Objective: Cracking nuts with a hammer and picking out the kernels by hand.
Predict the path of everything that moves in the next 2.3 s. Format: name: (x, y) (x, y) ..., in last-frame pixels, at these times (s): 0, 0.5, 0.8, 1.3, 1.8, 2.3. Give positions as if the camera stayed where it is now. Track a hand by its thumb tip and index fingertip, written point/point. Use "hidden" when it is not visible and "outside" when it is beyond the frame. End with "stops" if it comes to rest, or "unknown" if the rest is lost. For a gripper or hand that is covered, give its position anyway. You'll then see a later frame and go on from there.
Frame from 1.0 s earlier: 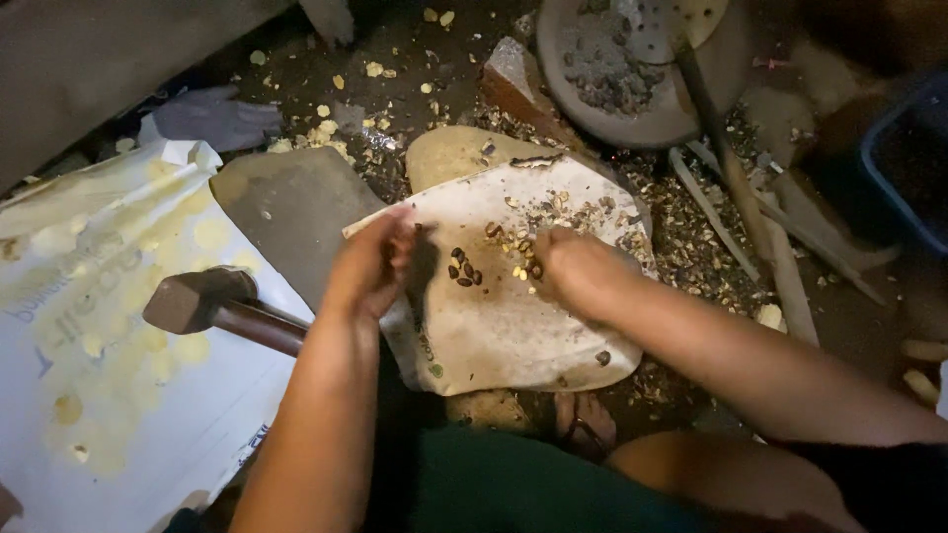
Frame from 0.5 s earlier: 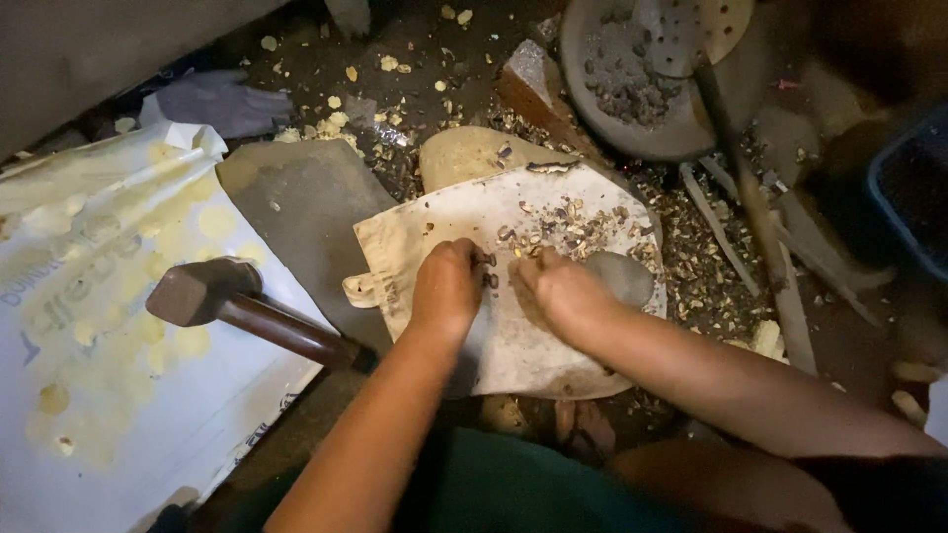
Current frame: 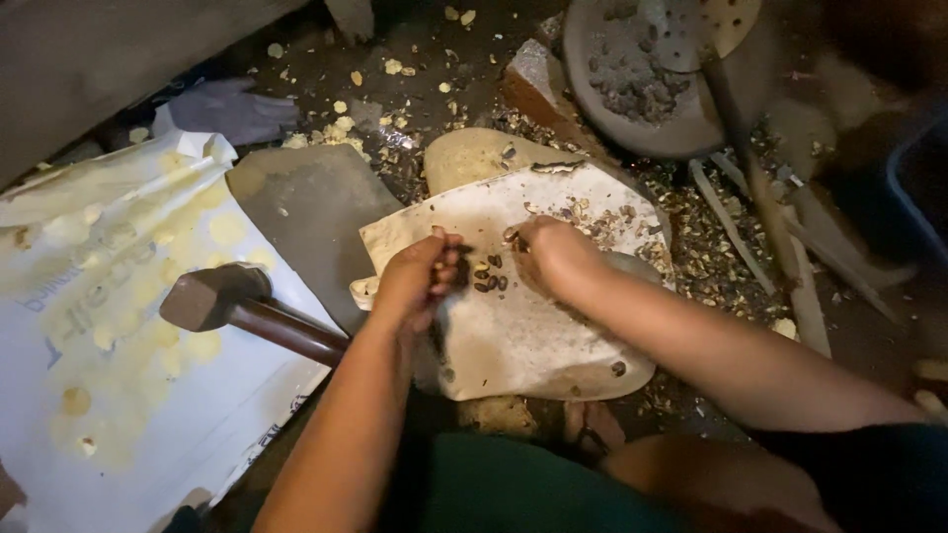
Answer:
hammer with dark handle: (240, 312) (240, 312) (240, 312) (240, 312) (233, 289) (278, 279)
handful of nut kernels: (441, 272) (431, 281) (468, 283) (176, 253) hidden hidden
left hand: (445, 235)/(461, 242) (434, 248)/(451, 257) (466, 249)/(480, 256) (170, 211)/(212, 194) (211, 344)/(218, 324) (262, 311)/(260, 307)
right hand: (522, 269)/(524, 258) (496, 281)/(488, 273) (477, 300)/(470, 277) (389, 316)/(390, 298) (239, 318)/(273, 283) (283, 297)/(319, 281)

